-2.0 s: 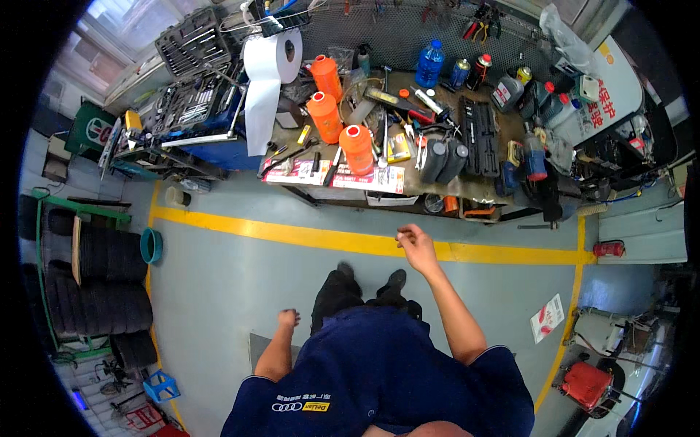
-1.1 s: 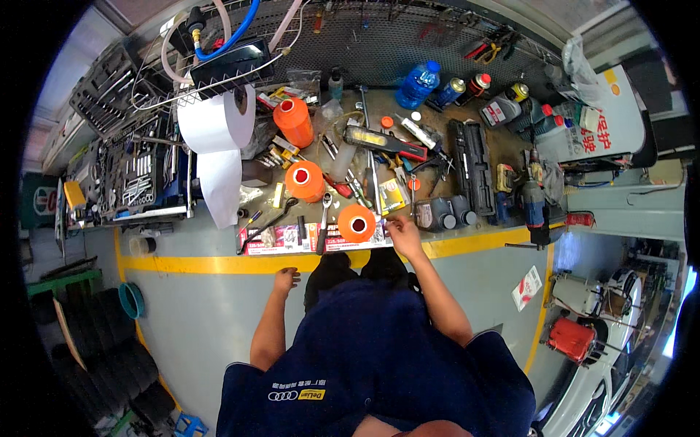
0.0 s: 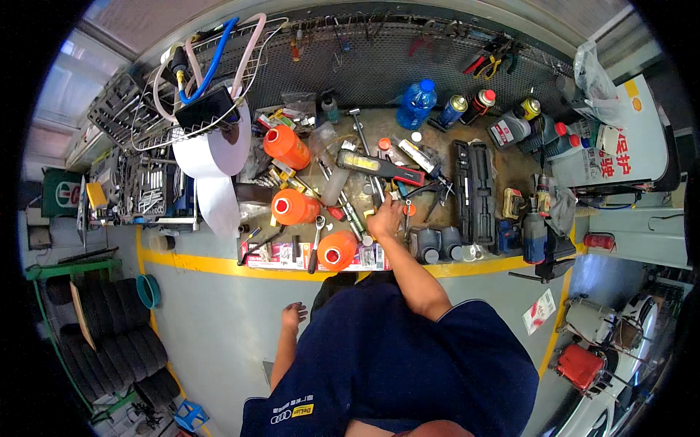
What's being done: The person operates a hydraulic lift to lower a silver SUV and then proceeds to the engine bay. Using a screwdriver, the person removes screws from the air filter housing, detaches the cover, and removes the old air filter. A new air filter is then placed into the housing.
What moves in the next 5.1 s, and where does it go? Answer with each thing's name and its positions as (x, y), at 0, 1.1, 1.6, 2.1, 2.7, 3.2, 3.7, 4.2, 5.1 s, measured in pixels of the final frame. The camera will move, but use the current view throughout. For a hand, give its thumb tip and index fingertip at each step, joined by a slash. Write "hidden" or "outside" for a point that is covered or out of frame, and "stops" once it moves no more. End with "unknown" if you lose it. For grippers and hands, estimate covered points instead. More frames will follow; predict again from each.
black and red work light: (380, 167) (370, 170) (392, 139) (397, 138) (397, 138) (397, 138) (397, 138) hidden hidden
teal-handled screwdriver: hidden hidden (398, 190) (398, 190) (398, 190) (398, 181) (398, 173) (328, 422) outside
small chrome ratchet wrench: hidden hidden hidden (390, 156) (400, 127) (393, 156) (405, 138) (311, 329) outside
left hand: (297, 303)/(302, 302) (302, 297)/(305, 296) (306, 310)/(310, 310) (308, 310)/(312, 309) (307, 323)/(311, 322) (313, 310)/(317, 310) (341, 335)/(343, 334) (338, 384)/(318, 375) outside
right hand: (372, 213)/(388, 193) (380, 181)/(391, 160) (408, 154)/(420, 139) (393, 169)/(389, 158) (392, 134)/(397, 131) (391, 169)/(398, 162) (397, 146)/(403, 143) (317, 336)/(322, 330) outside

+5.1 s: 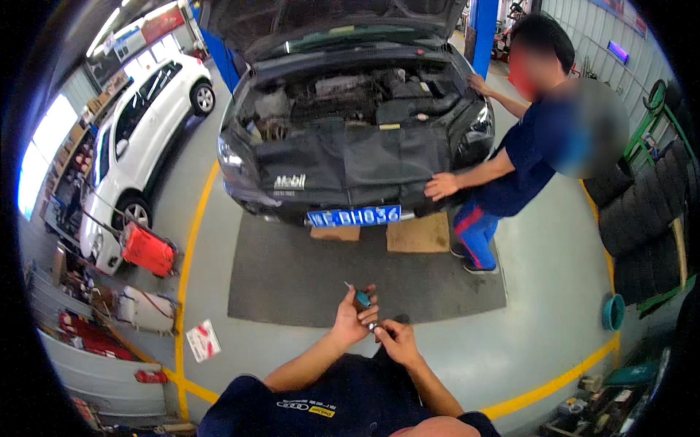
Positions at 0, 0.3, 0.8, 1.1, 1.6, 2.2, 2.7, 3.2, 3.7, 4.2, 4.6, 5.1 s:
teal-handled screwdriver: (360, 296) (342, 232) (358, 133) (353, 111) (350, 95) (368, 103) (365, 105) (362, 104) (359, 105) (353, 103) (369, 90) (374, 87)
small chrome ratchet wrench: (376, 328) (379, 257) (374, 154) (364, 128) (367, 110) (387, 117) (386, 121) (382, 119) (379, 122) (376, 119) hidden hidden
small metal socket: (370, 327) (370, 257) (370, 151) (360, 127) (352, 111) (343, 95) (344, 94) (339, 97) (337, 103) (333, 96) (355, 77) (371, 75)
left hand: (351, 285)/(372, 289) (332, 225)/(350, 227) (361, 137)/(369, 141) (355, 115)/(362, 119) (358, 100)/(361, 102) (322, 81)/(331, 81) (323, 81)/(333, 81) (317, 85)/(325, 85) (325, 88)/(330, 90) (319, 82)/(325, 85) (331, 110)/(328, 111) (337, 133)/(329, 128)
right hand: (378, 329)/(379, 333) (377, 258)/(376, 257) (372, 155)/(371, 158) (362, 128)/(362, 131) (365, 106)/(363, 111) (373, 115)/(376, 117) (370, 118)/(375, 121) (367, 117)/(372, 118) (364, 121)/(371, 118) (363, 113)/(360, 120) (375, 94)/(372, 99) (377, 84)/(373, 86)

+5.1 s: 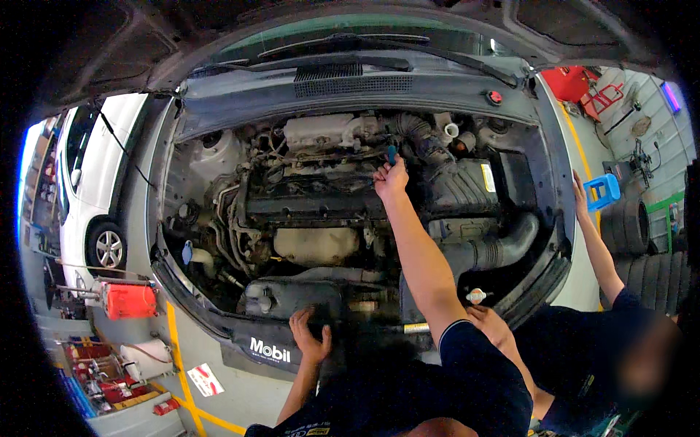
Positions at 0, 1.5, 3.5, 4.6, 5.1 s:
teal-handled screwdriver: (392, 153) (388, 139) stops
right hand: (399, 155)/(391, 158) (382, 144)/(392, 151) (387, 155)/(388, 148) (382, 159)/(387, 152) (387, 154)/(391, 148)

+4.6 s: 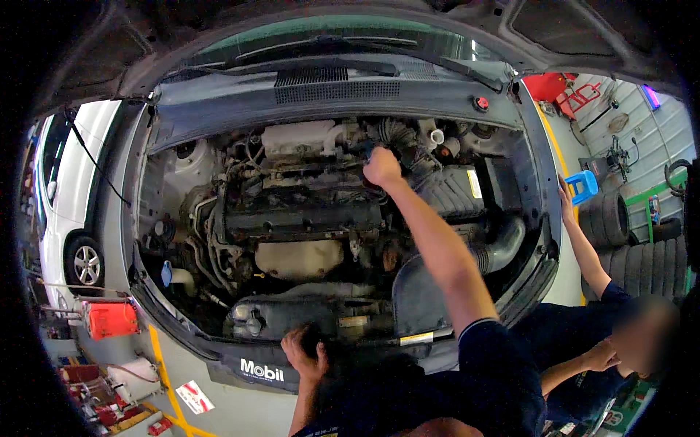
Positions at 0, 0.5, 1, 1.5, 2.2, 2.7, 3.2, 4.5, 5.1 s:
teal-handled screwdriver: (371, 151) (374, 150) (382, 145) (380, 145) (376, 148) (386, 143) (379, 147) stops
right hand: (369, 167)/(375, 159) (375, 162)/(379, 155) (370, 162)/(374, 158) (376, 170)/(381, 162) (370, 157)/(373, 160) stops

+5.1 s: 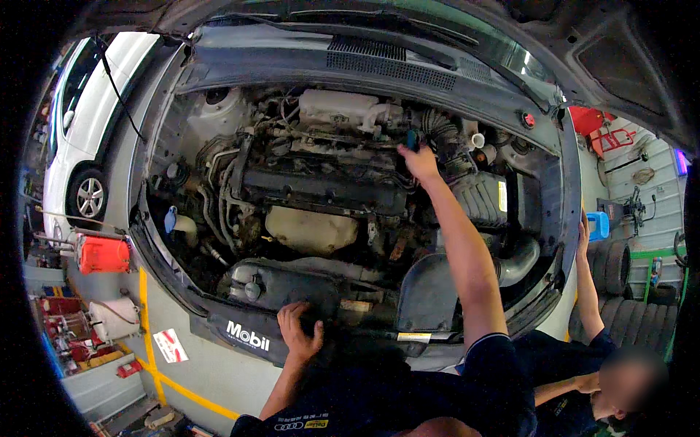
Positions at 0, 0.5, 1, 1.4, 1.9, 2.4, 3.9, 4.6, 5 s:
teal-handled screwdriver: (411, 139) (407, 139) (411, 143) (402, 157) (336, 170) (347, 175) stops
left hand: (318, 320)/(306, 307) (319, 320)/(306, 307) (319, 319)/(306, 306) (318, 320)/(304, 307) (318, 319)/(305, 306) (317, 320)/(303, 307) (316, 319)/(303, 305) (314, 318)/(300, 306) (308, 316)/(292, 304)
right hand: (406, 144)/(408, 145) (401, 150)/(417, 142) (402, 150)/(419, 150) (395, 165)/(411, 162) (350, 180)/(352, 166) (365, 182)/(368, 166) (468, 172)/(475, 167) (466, 175)/(471, 170) (463, 172)/(468, 166)

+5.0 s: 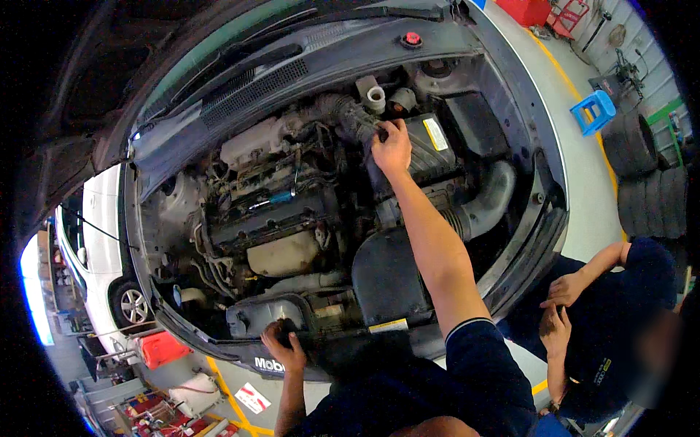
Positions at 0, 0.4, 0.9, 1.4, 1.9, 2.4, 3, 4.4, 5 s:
left hand: (293, 333)/(277, 326) (292, 331)/(278, 325) (292, 331)/(277, 325) (294, 332)/(276, 325) (320, 154)/(320, 153) (321, 125)/(323, 120) (318, 130)/(326, 139) (329, 149)/(329, 154) (326, 148)/(323, 148)

